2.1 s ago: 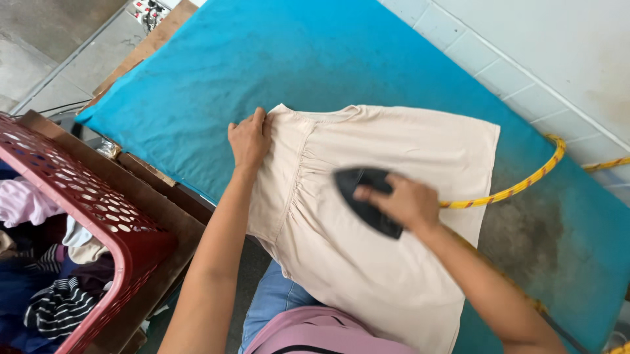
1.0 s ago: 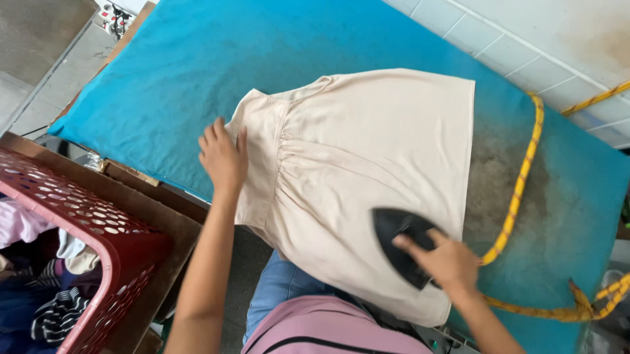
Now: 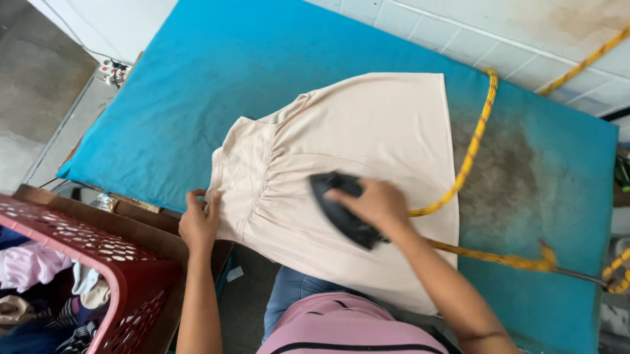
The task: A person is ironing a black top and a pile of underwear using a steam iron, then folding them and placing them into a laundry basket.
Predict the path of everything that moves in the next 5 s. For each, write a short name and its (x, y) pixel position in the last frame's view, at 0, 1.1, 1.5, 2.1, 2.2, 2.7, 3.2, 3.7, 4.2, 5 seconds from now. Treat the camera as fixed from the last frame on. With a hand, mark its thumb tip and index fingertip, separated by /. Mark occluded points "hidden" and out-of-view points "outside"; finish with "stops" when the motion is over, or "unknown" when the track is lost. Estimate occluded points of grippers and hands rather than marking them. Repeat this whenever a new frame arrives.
black steam iron: (345, 208) (506, 178) stops
cream sleeveless blouse: (349, 177) (357, 163) (352, 162) (351, 166) (354, 165) (345, 177) (346, 195) (322, 191) (277, 188) (352, 125)
left hand: (218, 200)/(204, 201) (212, 189)/(203, 198) (215, 189)/(209, 204) (212, 201)/(198, 206) (220, 178)/(204, 176) (218, 135)/(225, 134) (211, 177)/(224, 164) (252, 162)/(256, 142) (237, 184)/(227, 161) (292, 119)/(305, 120)
right hand: (330, 198)/(357, 203) (465, 239)/(462, 229) (467, 222)/(470, 236) (414, 177)/(424, 167) (420, 142)/(428, 135) (475, 118)/(461, 108) (468, 252)/(449, 222) (371, 181)/(402, 167) (324, 201)/(340, 184) (350, 192)/(348, 189)

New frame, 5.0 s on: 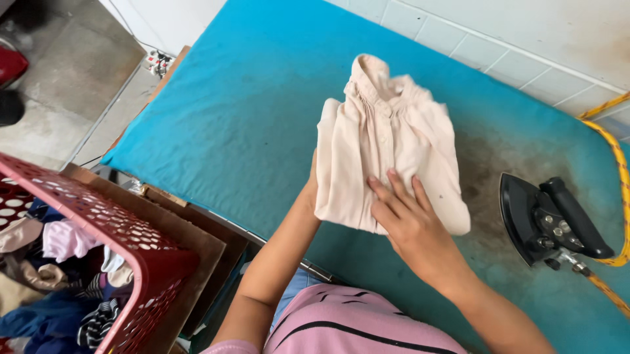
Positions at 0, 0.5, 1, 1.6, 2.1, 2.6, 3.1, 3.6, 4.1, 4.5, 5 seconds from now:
black steam iron: (546, 221) (546, 221) (546, 221) (546, 221) (546, 221) (546, 221) (546, 221) (546, 216) (360, 172) (363, 222) (404, 186)
cream sleeveless blouse: (389, 152) (382, 184) (386, 174) (388, 174) (384, 178) (386, 182) (386, 183) (396, 177) (381, 190) stops
left hand: (328, 138)/(340, 138) (351, 124)/(348, 108) (377, 105)/(373, 109) (362, 115)/(362, 98) (357, 116)/(371, 99) (445, 130)/(428, 130) (427, 135)/(422, 128) (355, 169)/(348, 159) (334, 248)/(330, 251) (291, 209)/(284, 198) (341, 156)/(344, 140)
right hand: (380, 224)/(378, 221) (410, 165)/(418, 155) (433, 137)/(434, 133) (345, 232)/(347, 219) (369, 231)/(373, 209) (437, 236)/(436, 241) (438, 247)/(436, 255) (550, 189)/(581, 190) (337, 156)/(369, 142) (325, 235)/(353, 221) (385, 169)/(412, 180)

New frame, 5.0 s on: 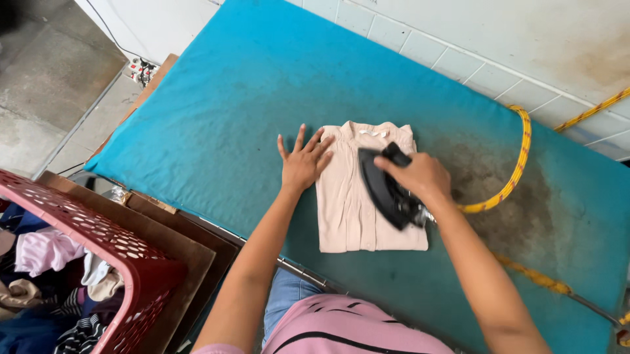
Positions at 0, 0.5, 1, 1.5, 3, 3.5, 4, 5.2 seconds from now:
black steam iron: (392, 187) (440, 161) (416, 234) (496, 213) stops
cream sleeveless blouse: (366, 189) (366, 189) (366, 189) (366, 189) outside outside hidden hidden
red perforated laundry basket: (74, 270) (74, 270) (74, 270) (74, 270) (74, 270) (74, 270) (74, 270) (136, 235)
black and white striped underwear: (79, 336) (79, 336) (79, 336) (79, 336) (79, 336) (79, 336) (79, 336) (59, 317)
left hand: (331, 158)/(334, 143) (325, 152)/(323, 133) (318, 151)/(310, 151) (331, 235)/(318, 240) outside outside outside outside
right hand: (375, 168)/(401, 180) (429, 133)/(452, 152) (412, 212)/(436, 233) (451, 209)/(482, 213) outside outside outside (53, 330)/(42, 309)

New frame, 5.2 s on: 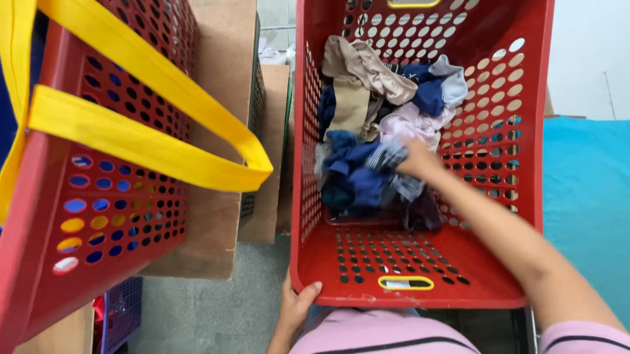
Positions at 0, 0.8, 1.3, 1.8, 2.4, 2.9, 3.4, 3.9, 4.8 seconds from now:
black camisole top: hidden hidden hidden hidden (390, 82) outside outside outside outside
red perforated laundry basket: (418, 148) (425, 146) (435, 143) (435, 143) (430, 141) (411, 138) (399, 132) (384, 127) (384, 127)
black and white striped underwear: (391, 162) (338, 219) hidden hidden hidden hidden hidden hidden hidden
beige underwear: (366, 69) (366, 69) (366, 248) (374, 230) stops
navy blue underwear: (359, 175) (334, 196) (334, 196) (330, 219) (356, 177) stops
left hand: (318, 286)/(308, 263) (313, 294)/(306, 271) (316, 296)/(310, 275) (317, 299)/(311, 278) (318, 294)/(308, 264) (313, 269)/(310, 246) (366, 289)/(312, 255) outside outside
right hand: (397, 172)/(398, 150) (352, 119)/(375, 72) (384, 275)/(374, 265) (330, 242)/(320, 219) (416, 81)/(413, 79) outside outside outside outside

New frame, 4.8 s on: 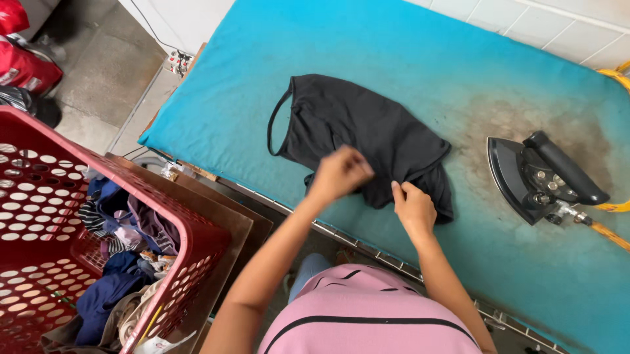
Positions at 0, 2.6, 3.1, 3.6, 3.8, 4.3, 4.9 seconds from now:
black steam iron: (537, 179) (537, 179) (537, 179) (537, 179) (537, 179) (537, 179) (488, 140)
black camisole top: (364, 138) (344, 142) (345, 153) (220, 64) (309, 109) (367, 146) (356, 145)
left hand: (366, 172)/(360, 163) (165, 124)/(163, 100) (114, 107)/(114, 98) (31, 103)/(43, 112) (314, 242)/(326, 242) (436, 265)/(461, 273) (286, 191)/(276, 190)
right hand: (397, 187)/(399, 209) outside/(601, 103) outside outside (456, 23)/(439, 17) (479, 86)/(469, 88) (464, 128)/(494, 134)

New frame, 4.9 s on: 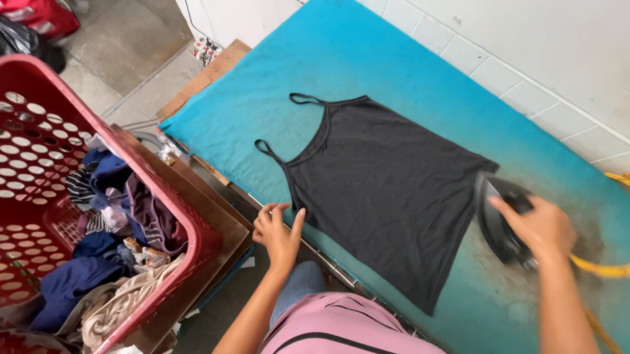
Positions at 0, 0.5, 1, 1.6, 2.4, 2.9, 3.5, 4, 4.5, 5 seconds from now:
black steam iron: (507, 218) (363, 123) (334, 220) (539, 193) (549, 200) stops
black camisole top: (384, 192) (378, 198) (390, 169) (390, 169) (390, 169) (394, 173) (394, 176) (365, 152) (339, 154) (424, 102)
left hand: (304, 219)/(293, 214) (285, 223)/(279, 225) (301, 158)/(301, 154) (351, 113)/(359, 105) (323, 197)/(323, 168) (314, 169)/(313, 164) (323, 144)/(331, 142) (340, 135)/(359, 131) (304, 101)/(299, 91) (391, 103)/(414, 110)
right hand: (491, 203)/(515, 215) (352, 104)/(380, 112) (305, 227)/(337, 227) (548, 160)/(562, 193) (438, 278)/(451, 262) (462, 260)/(465, 257) (469, 239)/(473, 228) (398, 171)/(426, 160) (358, 186)/(374, 192) (418, 158)/(402, 151)

